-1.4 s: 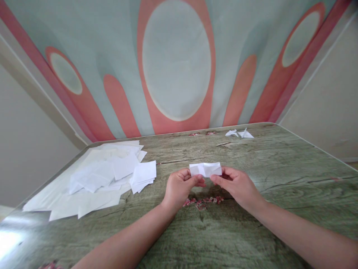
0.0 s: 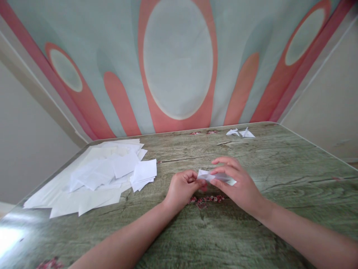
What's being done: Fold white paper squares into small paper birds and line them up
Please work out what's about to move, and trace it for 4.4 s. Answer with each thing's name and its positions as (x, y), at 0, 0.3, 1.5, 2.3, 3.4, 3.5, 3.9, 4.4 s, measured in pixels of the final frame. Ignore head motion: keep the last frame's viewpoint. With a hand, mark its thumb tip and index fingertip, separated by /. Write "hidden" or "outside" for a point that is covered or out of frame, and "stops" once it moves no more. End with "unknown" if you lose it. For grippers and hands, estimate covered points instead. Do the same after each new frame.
right hand: (214, 179)/(212, 176) (213, 180)/(209, 182) (212, 180)/(216, 184) (215, 183)/(211, 182) (213, 182)/(211, 165) (212, 178)/(214, 167) (211, 178)/(210, 176) (212, 181)/(213, 182)

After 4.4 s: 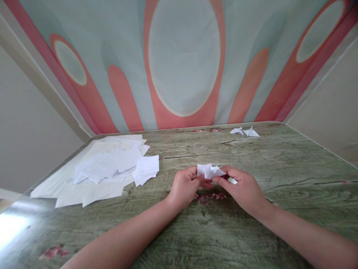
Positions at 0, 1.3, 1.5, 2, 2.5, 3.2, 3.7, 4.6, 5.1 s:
white folded paper square: (210, 171) (211, 175) (212, 175) (209, 179) (209, 180) (210, 178) (208, 182) (212, 173) (211, 171)
left hand: (209, 178)/(210, 176) (209, 178)/(204, 174) (208, 174)/(208, 174) (207, 177)/(204, 180) (209, 177)/(206, 180) (209, 181)/(209, 179) (207, 191)/(211, 180) (210, 175)/(205, 174) (208, 175)/(206, 178)
right hand: (215, 178)/(215, 179) (213, 180)/(213, 184) (215, 180)/(216, 184) (215, 185)/(219, 192) (212, 182)/(215, 185) (211, 180)/(211, 171) (211, 183)/(212, 178) (214, 176)/(217, 178) (213, 177)/(213, 174)

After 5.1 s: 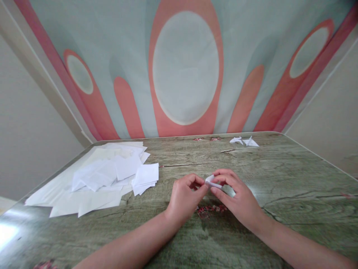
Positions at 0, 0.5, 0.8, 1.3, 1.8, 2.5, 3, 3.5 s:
white folded paper square: (212, 182) (213, 188) (213, 193) (209, 192) (208, 192) (210, 191) (205, 188) (206, 192)
left hand: (208, 185)/(206, 189) (211, 190)/(215, 190) (209, 189)/(212, 191) (211, 189)/(211, 188) (212, 190)/(210, 185) (213, 195)/(211, 193) (207, 189)/(208, 193) (209, 191)/(210, 197)
right hand: (214, 188)/(214, 184) (217, 188)/(216, 191) (216, 188)/(215, 191) (214, 187)/(214, 191) (212, 189)/(214, 191) (214, 186)/(213, 187) (213, 187)/(213, 192) (212, 191)/(213, 197)

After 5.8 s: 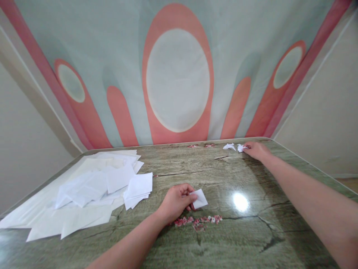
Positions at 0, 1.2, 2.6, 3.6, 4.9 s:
left hand: (200, 196)/(197, 198) (200, 196)/(194, 200) (200, 198)/(193, 202) (196, 189)/(195, 199) (207, 208)/(202, 209)
right hand: (243, 148)/(244, 149) (244, 148)/(243, 146) (257, 141)/(255, 140) (205, 198)/(211, 206) (205, 196)/(207, 204)

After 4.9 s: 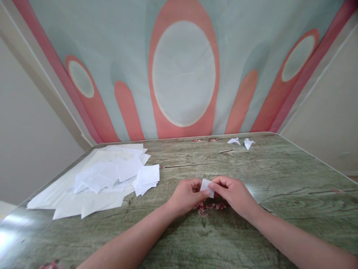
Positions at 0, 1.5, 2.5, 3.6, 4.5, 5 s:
left hand: (211, 194)/(207, 195) (216, 194)/(217, 195) (212, 185)/(214, 193) (209, 184)/(201, 189) (209, 185)/(203, 187) (209, 186)/(202, 192)
right hand: (210, 184)/(211, 192) (210, 186)/(212, 189) (211, 181)/(209, 178) (209, 183)/(209, 195) (209, 185)/(209, 196) (209, 185)/(207, 193)

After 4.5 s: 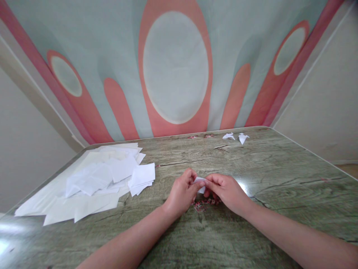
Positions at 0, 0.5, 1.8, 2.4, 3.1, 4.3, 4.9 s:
white folded paper square: (200, 185) (200, 184) (206, 182) (209, 187) (205, 185) (198, 176) (201, 182)
left hand: (204, 181)/(198, 183) (204, 182)/(198, 189) (201, 183)/(202, 180) (204, 183)/(205, 195) (202, 180)/(200, 197) (197, 174)/(193, 176) (201, 181)/(198, 181)
right hand: (204, 181)/(205, 192) (204, 181)/(203, 189) (208, 175)/(204, 179) (208, 177)/(210, 185) (205, 179)/(207, 188) (206, 178)/(205, 185) (207, 180)/(207, 181)

